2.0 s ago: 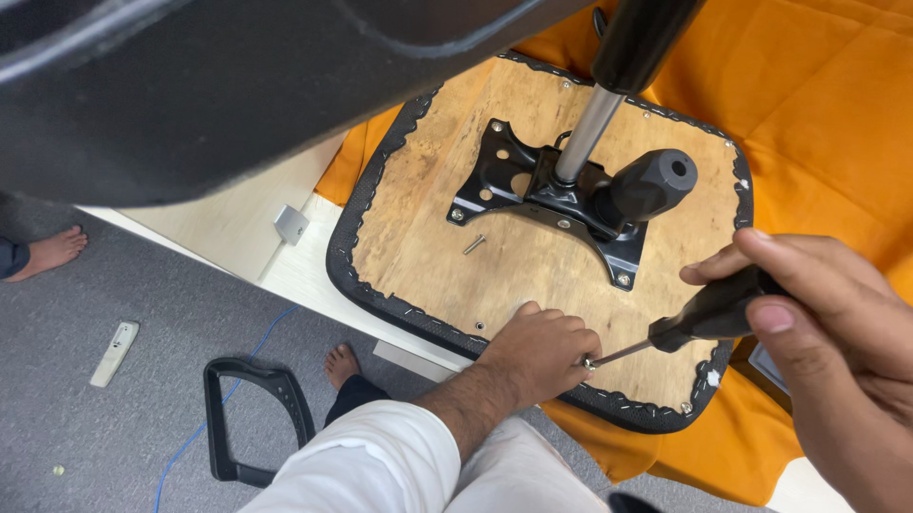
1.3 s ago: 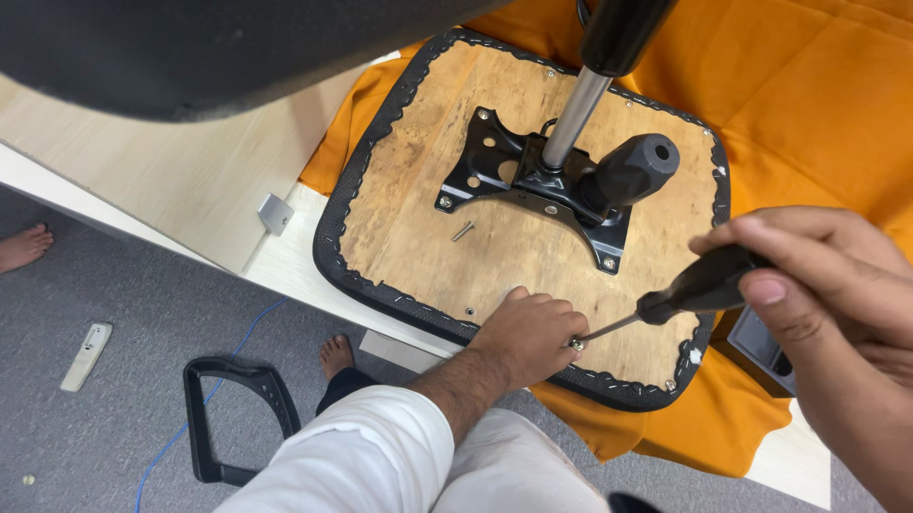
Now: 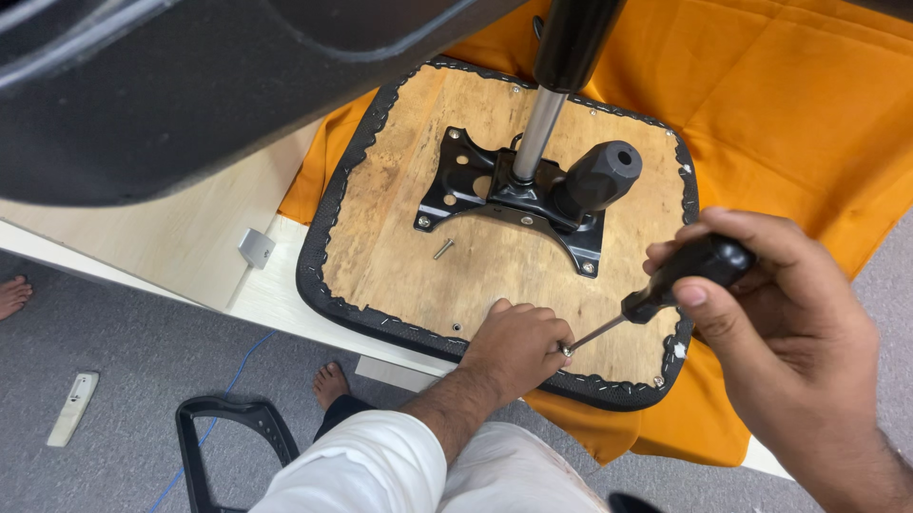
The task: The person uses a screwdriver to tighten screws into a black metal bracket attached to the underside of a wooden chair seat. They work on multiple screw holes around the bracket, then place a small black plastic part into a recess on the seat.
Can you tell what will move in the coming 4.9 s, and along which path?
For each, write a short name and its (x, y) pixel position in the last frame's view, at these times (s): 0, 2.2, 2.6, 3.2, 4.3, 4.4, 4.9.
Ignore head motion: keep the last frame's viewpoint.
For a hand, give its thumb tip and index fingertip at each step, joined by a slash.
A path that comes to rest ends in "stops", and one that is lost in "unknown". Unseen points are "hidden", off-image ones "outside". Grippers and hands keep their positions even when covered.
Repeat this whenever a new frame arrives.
black-handled screwdriver: (658, 295) hidden (848, 364) (829, 387) (840, 378) (851, 382) (826, 383)
short silver screw: (565, 352) (435, 242) stops
silver screw: (659, 380) (659, 380) (672, 380) (691, 378) hidden hidden hidden
left hand: (565, 363)/(562, 353) (579, 355)/(583, 345) (632, 384)/(637, 372) (684, 384)/(683, 373) (680, 389)/(677, 374) (682, 388)/(680, 375) (680, 388)/(672, 376)

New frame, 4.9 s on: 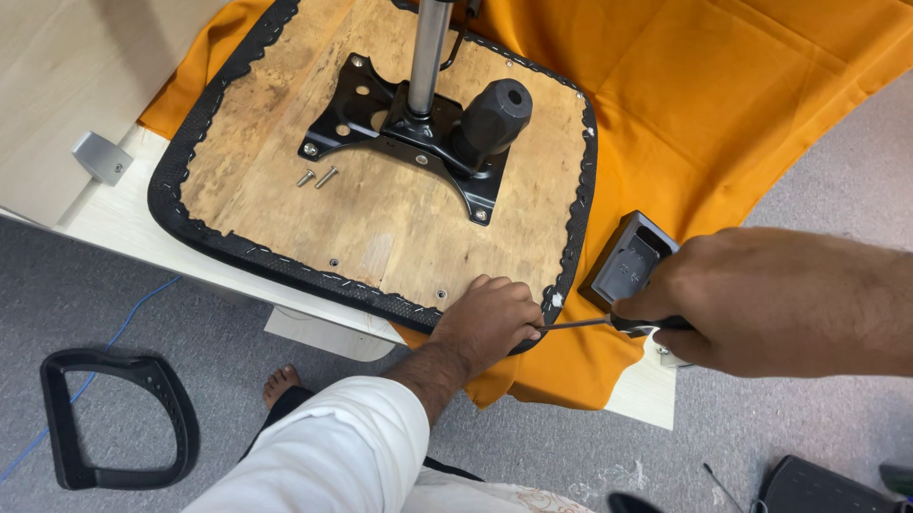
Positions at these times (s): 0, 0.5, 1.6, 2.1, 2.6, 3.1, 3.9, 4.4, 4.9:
black-handled screwdriver: (636, 319) (632, 298) (613, 296) (620, 297) (622, 295) (626, 297) (617, 290) (632, 292) (631, 291)
right hand: (661, 346)/(654, 336) (651, 291)/(650, 296) (626, 308)/(613, 253) (657, 296)/(648, 251) (636, 290)/(632, 252) (654, 293)/(645, 240) (665, 272)/(644, 231) (679, 272)/(663, 226) (681, 277)/(667, 227)

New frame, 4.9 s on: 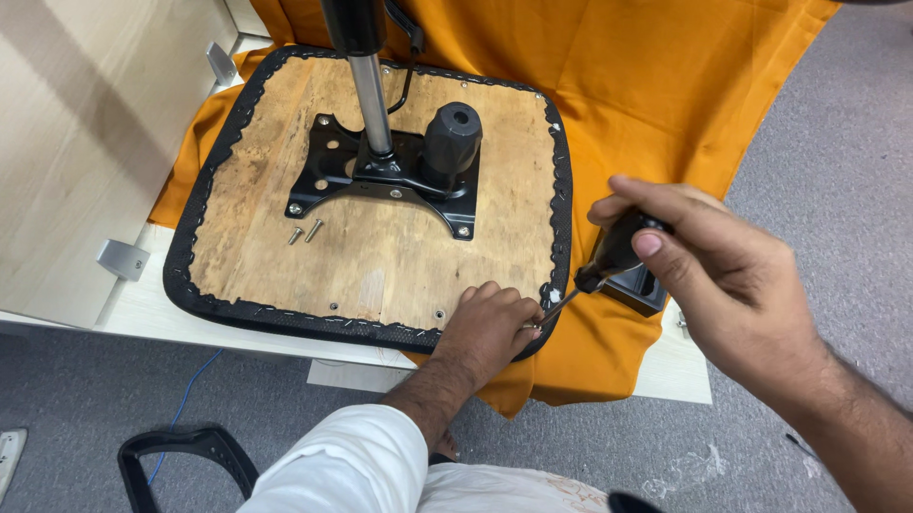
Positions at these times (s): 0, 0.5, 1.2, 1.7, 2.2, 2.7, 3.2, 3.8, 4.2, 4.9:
black-handled screwdriver: (596, 272) (597, 270) (577, 265) (597, 258) (592, 263) (587, 257) (597, 260) (604, 258) (592, 263) (591, 259)
right hand: (638, 249)/(617, 203) (640, 239)/(616, 196) (608, 229)/(587, 187) (637, 223)/(620, 188) (636, 215)/(613, 189) (633, 213)/(617, 177) (645, 219)/(634, 173) (642, 228)/(628, 178) (633, 245)/(620, 179) (645, 223)/(627, 180)

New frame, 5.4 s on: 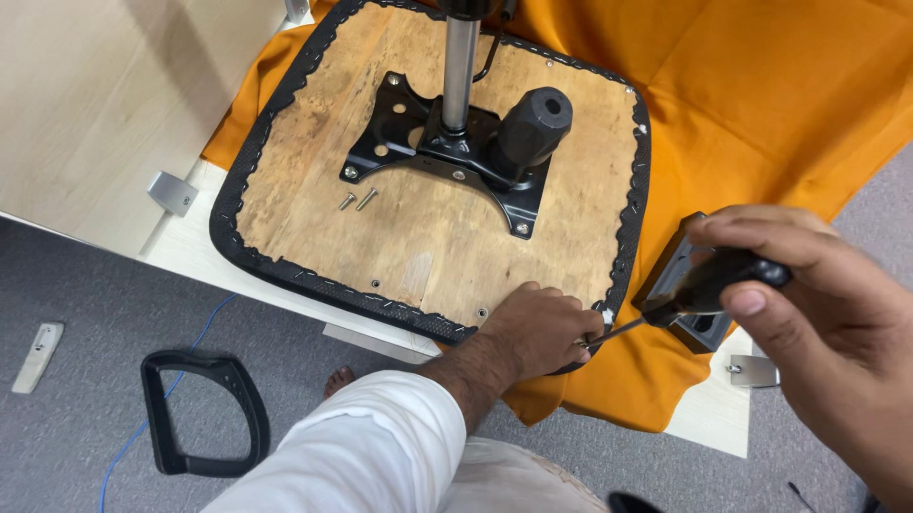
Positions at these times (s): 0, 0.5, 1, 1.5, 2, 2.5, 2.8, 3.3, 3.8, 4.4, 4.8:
black-handled screwdriver: (671, 309) (691, 314) (690, 319) (694, 310) (688, 307) (694, 311) (681, 299) (695, 306) (689, 307) (676, 306) (685, 298)
left hand: (588, 366)/(585, 341) (583, 353)/(590, 334) (580, 353)/(588, 332) (585, 356)/(586, 337) (585, 360)/(576, 333) (581, 357)/(583, 340) (586, 355)/(570, 326) (583, 356)/(568, 329) (581, 353)/(571, 327) (580, 358)/(581, 341) (584, 364)/(580, 345)
right hand: (750, 278)/(730, 223) (780, 284)/(758, 230) (771, 289)/(754, 234) (776, 285)/(763, 232) (771, 276)/(753, 227) (760, 290)/(761, 223) (748, 280)/(753, 213) (745, 285)/(772, 210) (746, 286)/(768, 220) (755, 281)/(758, 216) (763, 277)/(757, 216)

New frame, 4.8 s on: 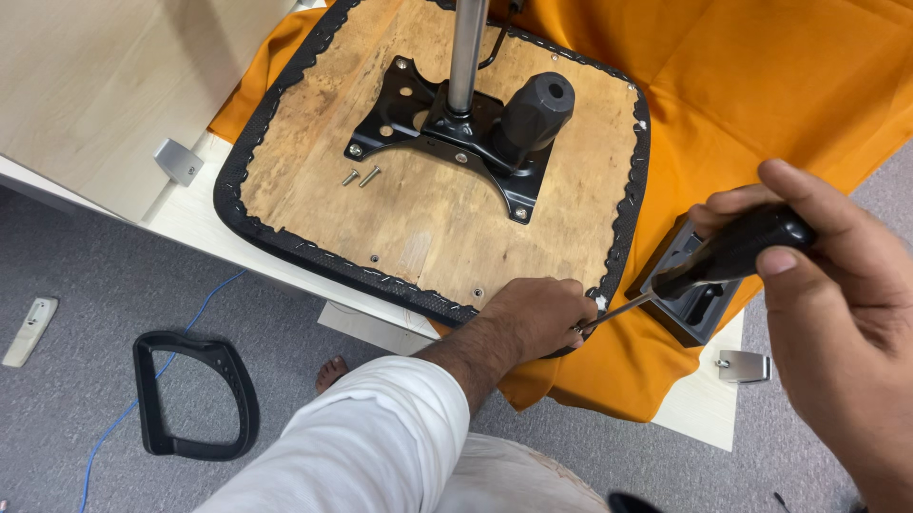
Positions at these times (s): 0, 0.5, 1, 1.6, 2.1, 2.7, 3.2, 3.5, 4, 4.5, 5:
black-handled screwdriver: (682, 278) (684, 278) (689, 285) (690, 292) (684, 285) (798, 317) hidden hidden hidden hidden hidden
silver screw: (576, 329) (581, 329) (580, 331) (584, 330) (595, 315) (586, 325) (580, 331) (577, 335) (577, 334) (577, 332) hidden
left hand: (580, 352)/(577, 334) (582, 352)/(580, 336) (579, 349)/(579, 334) (579, 345)/(579, 328) (580, 324)/(558, 324) (570, 340)/(573, 332) (552, 306)/(534, 309) (542, 295)/(522, 299) (540, 299)/(520, 303) stops
right hand: (759, 257)/(755, 197) (765, 259)/(762, 199) (772, 253)/(761, 188) (768, 266)/(751, 209) (734, 280)/(746, 206) (874, 238)/(881, 212) (565, 339)/(579, 334) (566, 335)/(578, 328) (569, 340)/(588, 344) (567, 337)/(581, 333) (565, 336)/(591, 336)

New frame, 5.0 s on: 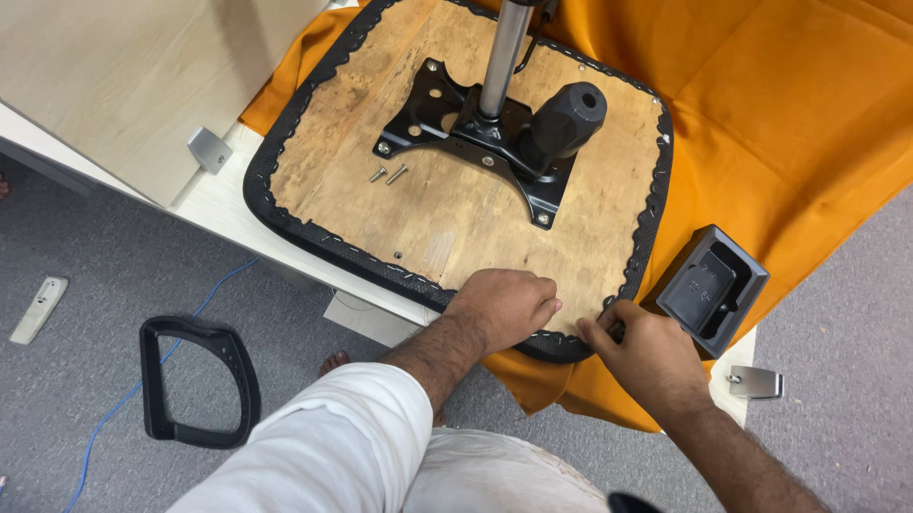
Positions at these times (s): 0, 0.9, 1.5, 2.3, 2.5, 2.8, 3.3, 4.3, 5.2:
right hand: (581, 340)/(607, 341) (592, 334)/(613, 338) (588, 332)/(612, 330) (595, 337)/(614, 347) (590, 341)/(599, 327) (594, 340)/(602, 324) (586, 340)/(602, 320) (597, 336)/(613, 342) (590, 337)/(609, 330)

